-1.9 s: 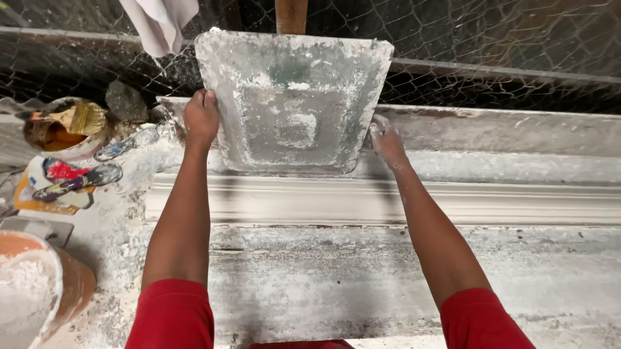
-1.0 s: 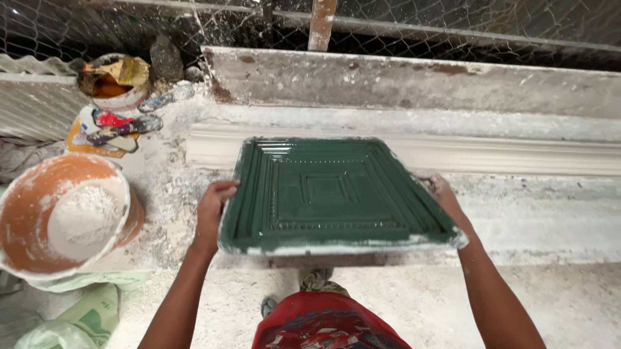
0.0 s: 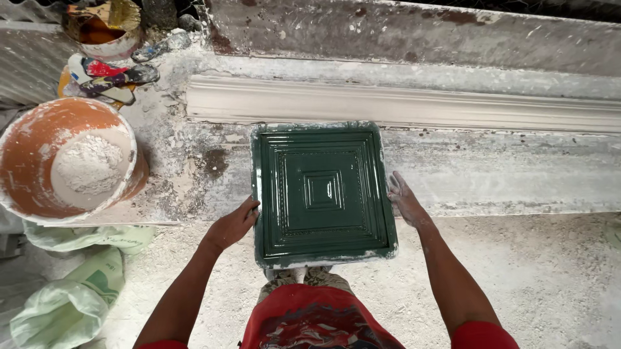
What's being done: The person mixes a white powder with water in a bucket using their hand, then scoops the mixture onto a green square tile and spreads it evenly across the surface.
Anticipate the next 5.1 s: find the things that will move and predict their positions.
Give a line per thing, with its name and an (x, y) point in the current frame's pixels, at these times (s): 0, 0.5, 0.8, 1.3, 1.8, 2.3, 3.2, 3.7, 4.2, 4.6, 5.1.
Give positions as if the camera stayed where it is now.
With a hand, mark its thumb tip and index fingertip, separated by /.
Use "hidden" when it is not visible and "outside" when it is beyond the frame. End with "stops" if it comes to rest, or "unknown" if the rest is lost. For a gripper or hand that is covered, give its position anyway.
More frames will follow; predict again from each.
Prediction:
green square tile mold: (322, 192) (317, 186) (314, 187) (292, 180) (291, 179) (293, 173) (290, 169) stops
left hand: (257, 211)/(257, 202) (251, 205)/(251, 192) (244, 210)/(249, 197) (221, 206)/(227, 193) (219, 205)/(223, 196) (223, 182)/(223, 183) (222, 178)/(222, 167) (221, 181)/(221, 169) (198, 190)/(194, 183) (160, 247)/(169, 243) (86, 239)/(114, 242)
right hand: (388, 196)/(393, 168) (382, 191)/(381, 171) (378, 191)/(379, 173) (357, 184)/(357, 167) (358, 180)/(358, 163) (357, 171)/(355, 171) (355, 168)/(353, 169) (356, 167)/(356, 167) (367, 170)/(369, 165) (380, 165)/(380, 158) (267, 139)/(263, 130)

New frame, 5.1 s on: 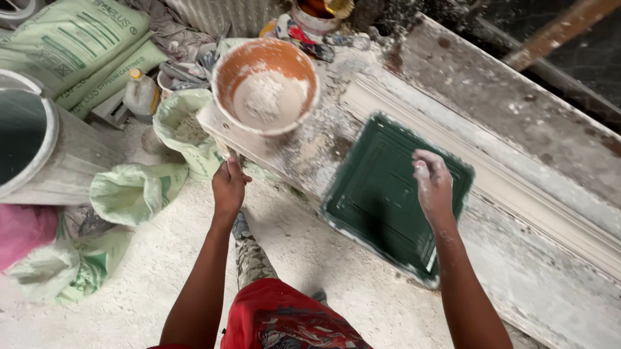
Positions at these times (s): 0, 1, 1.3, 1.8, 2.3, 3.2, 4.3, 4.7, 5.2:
left hand: (233, 158)/(243, 171) (244, 75)/(240, 74) (245, 76)/(241, 76) stops
right hand: (419, 164)/(416, 155) (272, 102)/(275, 119) (269, 114)/(275, 130) (261, 121)/(277, 128) (281, 134)/(283, 134) (278, 146)/(285, 149) (279, 138)/(283, 142) (268, 133)/(273, 136) (277, 131)/(280, 133)

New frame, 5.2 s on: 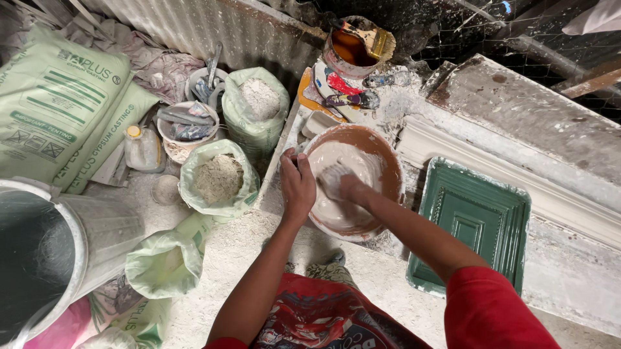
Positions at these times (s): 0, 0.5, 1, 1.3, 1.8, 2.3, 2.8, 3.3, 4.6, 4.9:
right hand: (324, 185)/(325, 183) (330, 198)/(332, 195) (338, 184)/(337, 182) (323, 193)/(322, 190) (323, 182)/(322, 178) (317, 196)/(316, 189) (336, 168)/(331, 162) (320, 201)/(325, 187) (325, 188)/(325, 187) (334, 199)/(336, 199)

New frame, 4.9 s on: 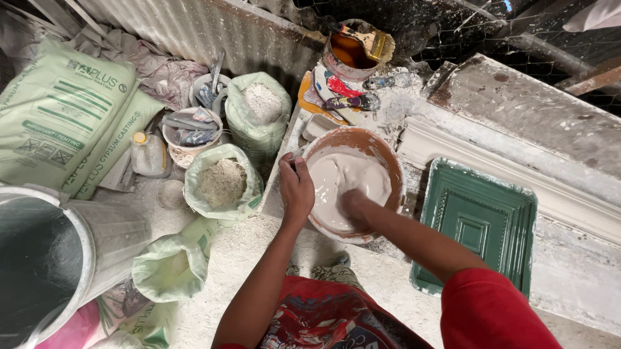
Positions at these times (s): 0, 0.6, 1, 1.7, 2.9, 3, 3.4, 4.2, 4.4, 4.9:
right hand: (336, 202)/(339, 202) (332, 187)/(335, 188) (318, 205)/(322, 207) (315, 207)/(321, 211) (327, 201)/(333, 201) (326, 192)/(332, 192) (328, 217)/(334, 212) (317, 215)/(320, 198) (317, 220)/(318, 198) (335, 209)/(343, 190)

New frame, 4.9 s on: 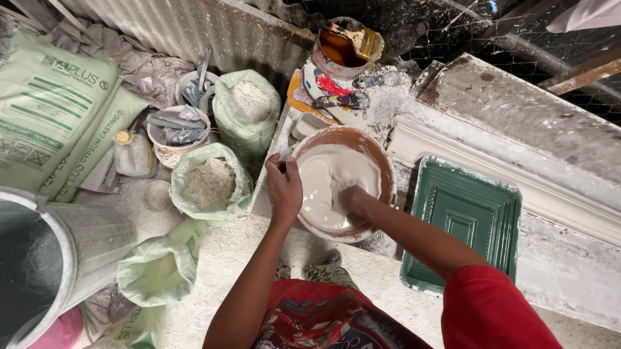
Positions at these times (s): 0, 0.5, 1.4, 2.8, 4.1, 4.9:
right hand: (325, 208)/(333, 188) (323, 196)/(329, 185) (315, 203)/(319, 197) (312, 210)/(310, 199) (317, 199)/(317, 193) (339, 207)/(341, 203)

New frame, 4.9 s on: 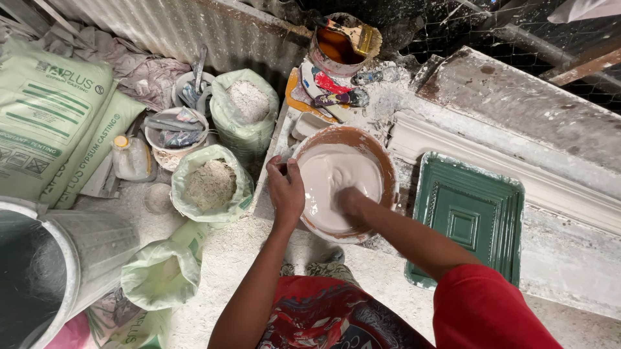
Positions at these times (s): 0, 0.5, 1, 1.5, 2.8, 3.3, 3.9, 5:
right hand: (340, 205)/(342, 201) (326, 189)/(329, 186) (317, 219)/(318, 215) (327, 188)/(330, 183) (318, 212)/(319, 204) (336, 180)/(337, 171) (303, 200)/(306, 192) (328, 192)/(327, 183)

